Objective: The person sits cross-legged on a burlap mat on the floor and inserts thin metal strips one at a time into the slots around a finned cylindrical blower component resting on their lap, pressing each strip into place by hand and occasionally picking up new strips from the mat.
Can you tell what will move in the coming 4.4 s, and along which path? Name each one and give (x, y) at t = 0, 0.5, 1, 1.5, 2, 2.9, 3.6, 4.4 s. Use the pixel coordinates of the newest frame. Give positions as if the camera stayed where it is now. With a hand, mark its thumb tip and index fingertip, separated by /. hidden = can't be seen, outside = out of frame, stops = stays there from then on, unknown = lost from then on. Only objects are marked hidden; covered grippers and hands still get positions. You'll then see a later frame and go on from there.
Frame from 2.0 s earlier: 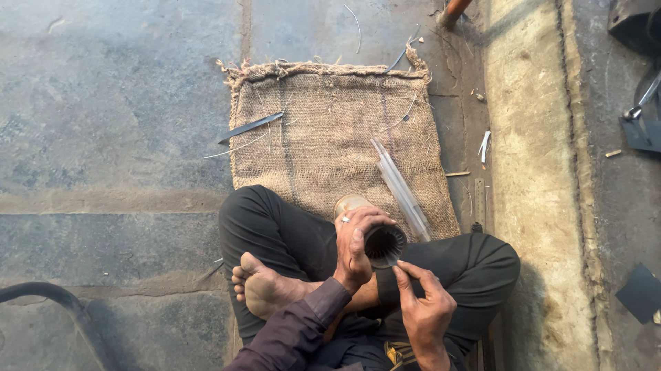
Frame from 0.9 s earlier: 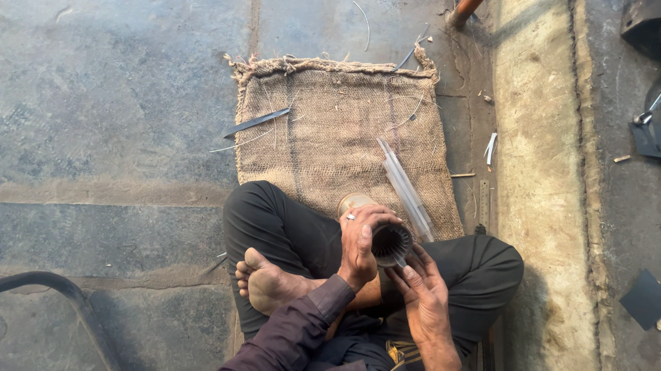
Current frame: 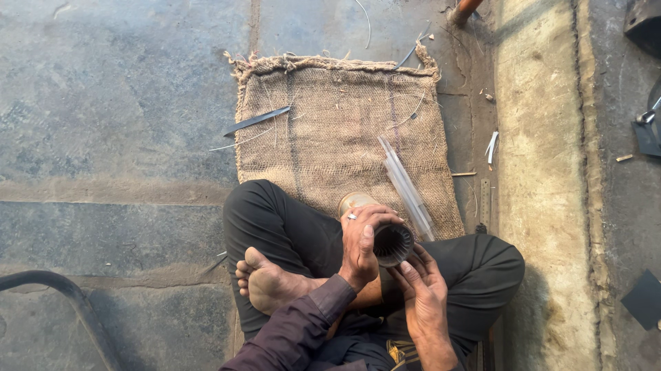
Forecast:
slotted metal cylinder: (387, 235) (388, 235) (384, 224) (378, 196) (373, 196) (374, 212) (383, 196) (404, 216)
thin translucent strip: hidden hidden hidden hidden (397, 168) (463, 167) (451, 264) (504, 267)
left hand: (366, 227)/(397, 222) (367, 228)/(397, 222) (361, 208)/(391, 202) (344, 181)/(370, 169) (355, 185)/(365, 172) (368, 190)/(389, 189) (373, 163)/(399, 171) (397, 184)/(425, 197)
right hand: (405, 264)/(412, 245) (405, 263)/(412, 247) (403, 249)/(411, 227) (419, 210)/(411, 192) (396, 170)/(405, 155) (457, 156)/(455, 147) (445, 243)/(433, 225) (472, 254)/(468, 235)

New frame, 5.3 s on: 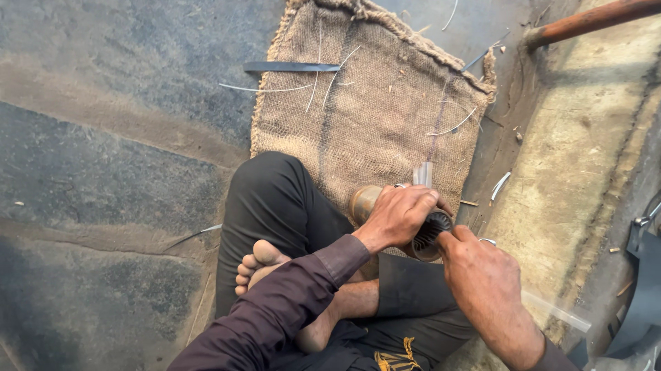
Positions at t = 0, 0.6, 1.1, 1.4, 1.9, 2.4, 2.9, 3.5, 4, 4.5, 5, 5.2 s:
thin translucent strip: (527, 298) (539, 300) (544, 298) (542, 297) (529, 297) (514, 295) (517, 295) (461, 266) (458, 263) (453, 261) stops
left hand: (430, 197)/(445, 211) (437, 206)/(449, 216) (435, 206)/(449, 217) (437, 209)/(449, 217) (438, 210)/(449, 218) (436, 207)/(450, 218) (437, 207)/(450, 218) (434, 203)/(449, 220) stops
right hand: (442, 249)/(445, 247) (450, 256)/(452, 252) (446, 257)/(450, 253) (449, 255)/(453, 252) (444, 256)/(448, 258) (442, 262)/(439, 261) (448, 271)/(440, 256) (497, 292)/(477, 265) (478, 287)/(472, 268) (464, 274)/(464, 267) (458, 273)/(458, 263) (466, 277)/(466, 267)

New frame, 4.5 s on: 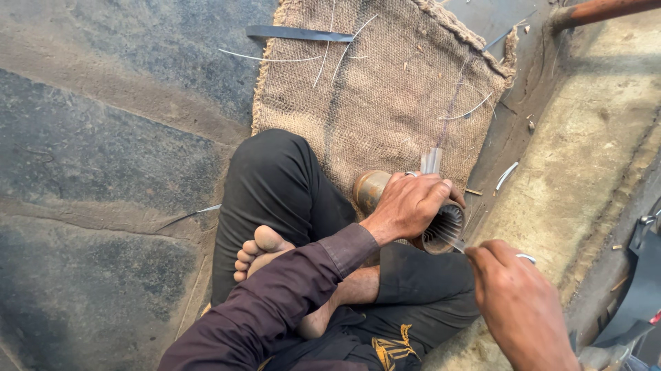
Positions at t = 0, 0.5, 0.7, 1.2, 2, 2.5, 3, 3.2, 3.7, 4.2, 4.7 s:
slotted metal cylinder: (419, 213) (419, 213) (419, 213) (418, 213) (416, 214) (415, 215) (415, 214) (415, 214) (415, 214) (417, 212) (401, 186)
thin translucent strip: (459, 248) (453, 243) (457, 244) (458, 244) (452, 243) (448, 243) (447, 243) (446, 243) (444, 242) hidden hidden
left hand: (445, 191)/(456, 204) (443, 189)/(455, 207) (442, 189)/(454, 206) (442, 188)/(455, 206) (438, 188)/(450, 203) (436, 186)/(451, 204) (437, 187)/(450, 203) (437, 187)/(450, 203) (435, 188)/(449, 202) (434, 181)/(450, 201) (400, 137)/(424, 160)
right hand: (470, 263)/(469, 255) (463, 261)/(463, 251) (471, 265)/(472, 256) (480, 260)/(483, 238) (470, 256)/(468, 246) (464, 253)/(464, 243) (460, 250)/(471, 247) (459, 249)/(470, 248) (454, 247)/(469, 248) (482, 247)/(485, 242) (453, 193)/(460, 190)

